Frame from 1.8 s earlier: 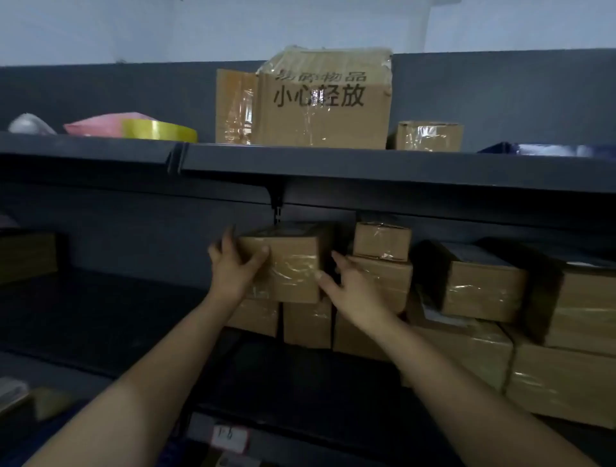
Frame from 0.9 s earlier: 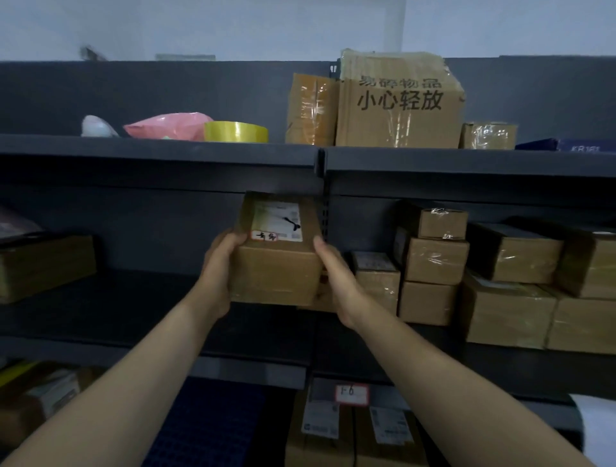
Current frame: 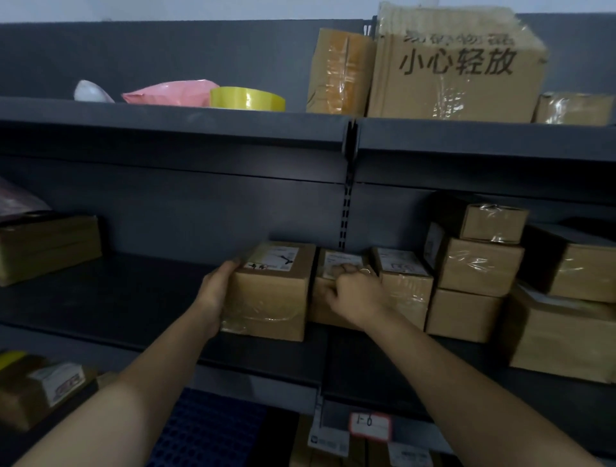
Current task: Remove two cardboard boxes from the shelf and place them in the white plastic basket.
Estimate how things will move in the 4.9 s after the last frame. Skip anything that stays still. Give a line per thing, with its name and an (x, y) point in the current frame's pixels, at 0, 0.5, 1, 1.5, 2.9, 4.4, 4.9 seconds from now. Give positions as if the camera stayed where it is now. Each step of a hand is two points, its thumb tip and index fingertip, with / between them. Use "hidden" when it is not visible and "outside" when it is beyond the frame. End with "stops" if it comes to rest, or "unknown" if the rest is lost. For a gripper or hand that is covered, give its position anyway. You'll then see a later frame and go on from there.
large cardboard box with black scribble on label: (270, 290) (264, 290) (273, 291) (614, 425) hidden outside outside
small cardboard box with yellow-green and white label: (337, 286) (347, 304) (368, 286) outside hidden hidden outside
left hand: (239, 256)/(244, 268) (229, 269)/(241, 277) (230, 291)/(245, 270) (574, 456)/(529, 406) unknown
right hand: (323, 282)/(333, 268) (357, 292)/(368, 297) (385, 315)/(404, 291) outside unknown

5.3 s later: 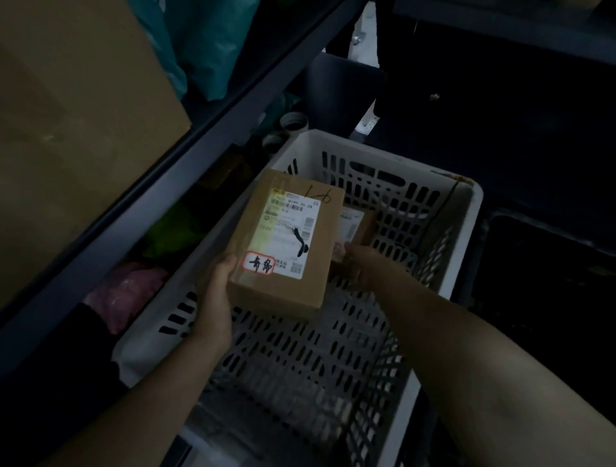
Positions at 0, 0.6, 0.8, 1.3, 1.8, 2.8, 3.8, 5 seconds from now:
large cardboard box with black scribble on label: (286, 243) hidden hidden hidden hidden outside hidden hidden
small cardboard box with yellow-green and white label: (351, 239) (350, 238) (350, 237) (349, 236) (349, 236) (349, 236) (349, 236) (316, 219)
left hand: (231, 252)/(251, 250) (305, 242)/(315, 237) (346, 223)/(355, 216) outside outside outside (364, 234)/(363, 214) (333, 241)/(314, 209)
right hand: (343, 239)/(351, 250) (386, 220)/(388, 215) (420, 211)/(418, 207) outside outside outside (461, 227)/(453, 202) (357, 238)/(355, 219)

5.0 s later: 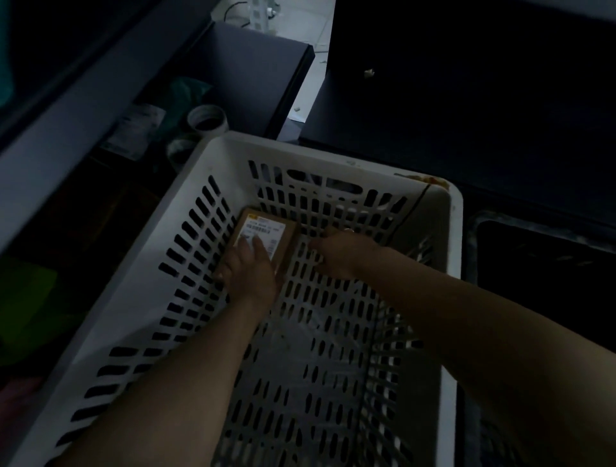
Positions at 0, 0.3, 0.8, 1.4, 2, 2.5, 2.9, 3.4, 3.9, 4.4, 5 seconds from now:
small cardboard box with yellow-green and white label: (258, 246) (266, 246) (303, 438) stops
left hand: (285, 270)/(253, 233) (268, 252)/(264, 227) unknown

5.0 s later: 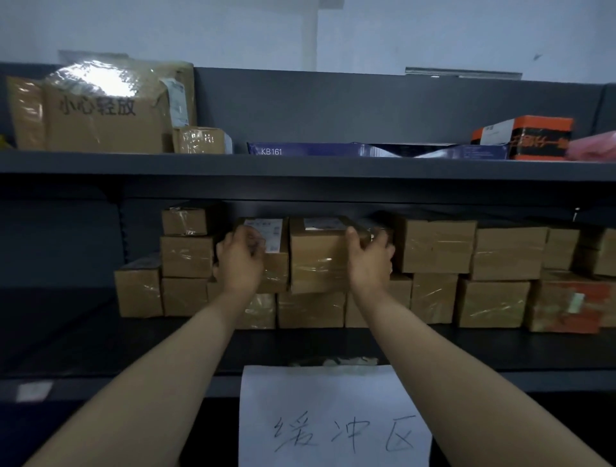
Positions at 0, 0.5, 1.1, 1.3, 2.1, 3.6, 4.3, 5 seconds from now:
small cardboard box with large white label: (263, 254) (259, 252) (266, 259) (253, 267) outside outside outside outside
larger cardboard box with small white label: (321, 254) (323, 253) (341, 260) (340, 267) outside hidden outside outside
left hand: (261, 245)/(260, 238) (272, 254)/(234, 242) (279, 284)/(232, 263) (261, 291)/(214, 266) outside outside outside outside
right hand: (344, 227)/(369, 228) (346, 234)/(360, 241) (371, 265)/(382, 260) (374, 278)/(389, 268) outside unknown

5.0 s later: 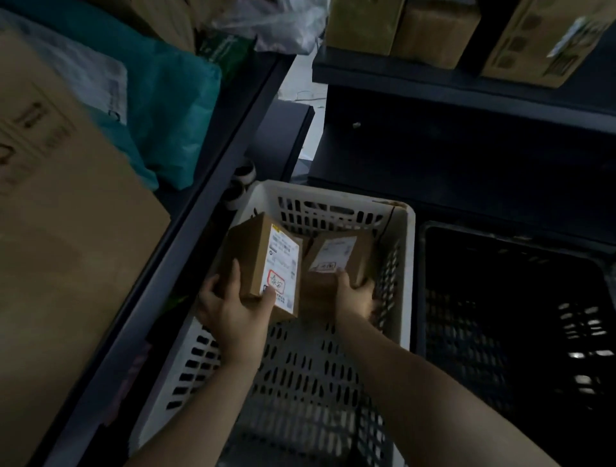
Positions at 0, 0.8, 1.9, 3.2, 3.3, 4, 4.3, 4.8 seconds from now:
small cardboard box with large white label: (265, 267) (347, 245) outside (430, 302) (426, 299) (436, 292) stops
larger cardboard box with small white label: (337, 270) (348, 284) (348, 284) (348, 284) (348, 284) (348, 284) (348, 284) (329, 276)
left hand: (270, 287)/(233, 261) (344, 261)/(317, 237) outside (430, 253)/(433, 244) (427, 255)/(432, 245) (382, 266)/(383, 255) (326, 280)/(324, 265) (303, 285)/(295, 262)
right hand: (339, 267)/(366, 275) (363, 234)/(351, 236) outside (438, 309)/(445, 298) (439, 313)/(444, 298) (440, 251)/(431, 246) (389, 249)/(379, 237) (328, 273)/(335, 267)

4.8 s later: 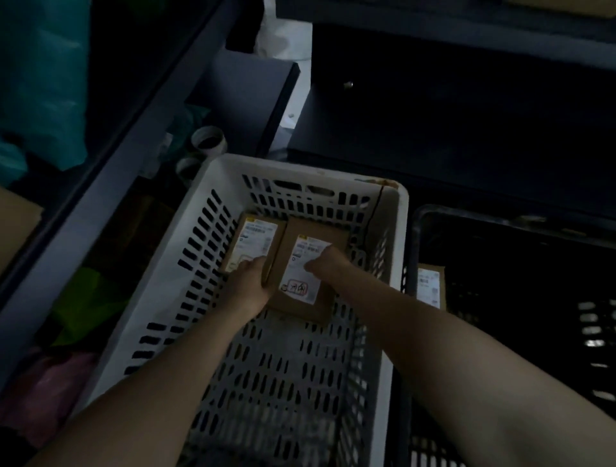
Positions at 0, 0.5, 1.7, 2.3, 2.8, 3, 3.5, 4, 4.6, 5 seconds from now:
larger cardboard box with small white label: (306, 270) (319, 275) (307, 275) (310, 274) (289, 263) (293, 282) (313, 257) (320, 253) (325, 342) hidden
left hand: (272, 282)/(264, 255) (278, 283)/(289, 281) (273, 286)/(266, 272) (283, 281)/(284, 268) (244, 251)/(256, 267) (254, 285)/(267, 304) (309, 293)/(318, 289) (289, 272)/(296, 277) (175, 338)/(172, 360) unknown
right hand: (305, 267)/(315, 258) (278, 261)/(327, 234) (280, 273)/(322, 242) (312, 255)/(330, 268) (275, 233)/(307, 198) (270, 255)/(290, 220) (294, 257)/(294, 222) (306, 272)/(305, 236) (237, 301)/(225, 266) unknown

